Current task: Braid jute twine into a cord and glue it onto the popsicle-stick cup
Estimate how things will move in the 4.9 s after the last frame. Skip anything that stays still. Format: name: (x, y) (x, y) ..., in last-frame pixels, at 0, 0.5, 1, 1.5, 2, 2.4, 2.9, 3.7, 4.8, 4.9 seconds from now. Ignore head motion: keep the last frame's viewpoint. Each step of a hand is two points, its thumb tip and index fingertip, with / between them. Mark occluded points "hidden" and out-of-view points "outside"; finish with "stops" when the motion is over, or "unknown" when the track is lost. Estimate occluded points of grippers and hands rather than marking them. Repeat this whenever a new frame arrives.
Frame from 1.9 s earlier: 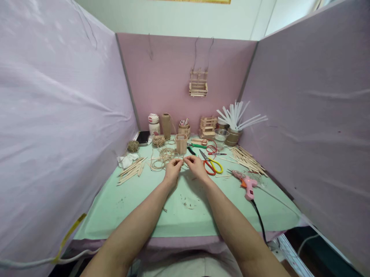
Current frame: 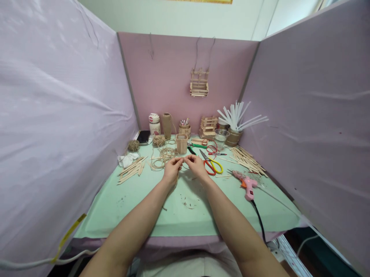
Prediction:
braided jute twine cord: (178, 172) (180, 181) (179, 180) (178, 180) (180, 180) (179, 181) (177, 181) (178, 174) (183, 129) (182, 131)
left hand: (185, 160)/(184, 159) (192, 166)/(191, 170) (187, 160)/(187, 164) (189, 161)/(189, 163) (188, 161)/(189, 163) (186, 163)/(187, 163) (186, 161)/(188, 164) (185, 162)/(187, 166) (169, 129)/(170, 129) (169, 131)/(171, 131)
right hand: (184, 158)/(184, 160) (195, 155)/(194, 158) (193, 151)/(191, 154) (190, 157)/(188, 159) (193, 158)/(190, 156) (186, 159)/(185, 160) (187, 158)/(188, 161) (187, 159)/(184, 162) (197, 132)/(196, 132) (195, 133)/(195, 134)

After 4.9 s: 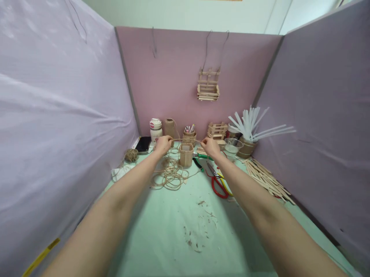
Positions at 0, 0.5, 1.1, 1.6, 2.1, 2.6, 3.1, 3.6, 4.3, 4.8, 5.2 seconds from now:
braided jute twine cord: (187, 139) (184, 152) (190, 159) (190, 163) (187, 163) (187, 165) (188, 165) (187, 164) (187, 143) (184, 207) (186, 208)
left hand: (172, 140)/(174, 140) (173, 153)/(176, 153) (178, 162)/(179, 163) (181, 163)/(183, 165) (183, 163)/(184, 165) (183, 163)/(186, 165) (184, 164)/(187, 165) (184, 164)/(187, 165) (177, 175)/(176, 177) (198, 179)/(196, 183) (196, 182)/(195, 181)
right hand: (202, 143)/(201, 144) (200, 157)/(200, 159) (193, 161)/(192, 162) (192, 163)/(191, 163) (190, 162)/(191, 162) (191, 164)/(192, 164) (190, 163)/(190, 164) (191, 163)/(190, 163) (204, 151)/(202, 150) (197, 178)/(195, 178) (199, 174)/(196, 172)

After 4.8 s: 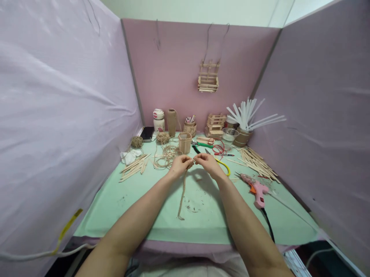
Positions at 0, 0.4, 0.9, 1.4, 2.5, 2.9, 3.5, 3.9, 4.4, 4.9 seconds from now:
braided jute twine cord: (184, 182) (186, 183) (185, 182) (183, 182) (185, 177) (186, 174) (182, 178) stops

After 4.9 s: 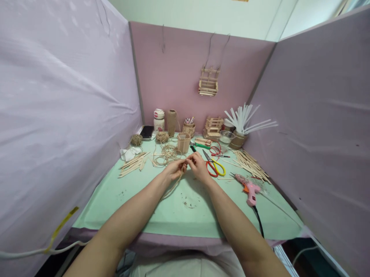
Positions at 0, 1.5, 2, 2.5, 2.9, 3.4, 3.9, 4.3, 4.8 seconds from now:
left hand: (188, 160)/(187, 161) (190, 161)/(191, 161) (192, 161)/(193, 159) (191, 160)/(193, 159) (187, 159)/(189, 158) (189, 159)/(190, 158) (193, 163)/(194, 163) (192, 162)/(194, 162) (188, 160)/(190, 160)
right hand: (188, 159)/(188, 161) (191, 157)/(191, 158) (193, 156)/(193, 158) (192, 157)/(192, 159) (189, 160)/(190, 157) (191, 156)/(191, 159) (193, 155)/(194, 158) (197, 154)/(198, 159) (192, 157)/(191, 160)

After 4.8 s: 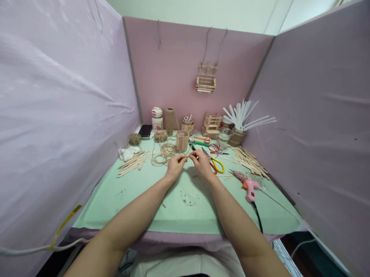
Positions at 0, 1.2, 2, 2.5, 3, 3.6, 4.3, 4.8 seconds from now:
left hand: (187, 158)/(189, 158) (188, 157)/(189, 160) (186, 156)/(187, 157) (186, 158)/(187, 159) (188, 157)/(187, 157) (193, 164)/(192, 165) (191, 161)/(193, 161) (189, 158)/(192, 162)

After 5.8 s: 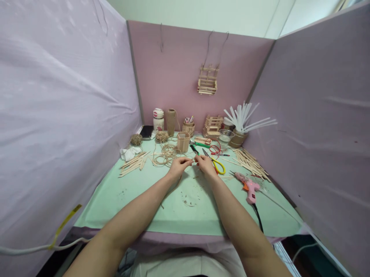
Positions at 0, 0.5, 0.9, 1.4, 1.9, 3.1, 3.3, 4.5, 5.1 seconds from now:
left hand: (194, 161)/(193, 163) (187, 159)/(190, 157) (188, 160)/(190, 159) (189, 159)/(189, 160) (189, 157)/(188, 159) (188, 157)/(188, 159) (188, 157)/(187, 159) (191, 159)/(192, 161) (194, 162)/(195, 163)
right hand: (196, 155)/(195, 160) (189, 158)/(188, 159) (192, 155)/(191, 157) (190, 156)/(194, 155) (190, 157)/(193, 155) (189, 158)/(188, 160) (188, 158)/(188, 159) (200, 148)/(197, 156) (192, 155)/(193, 158)

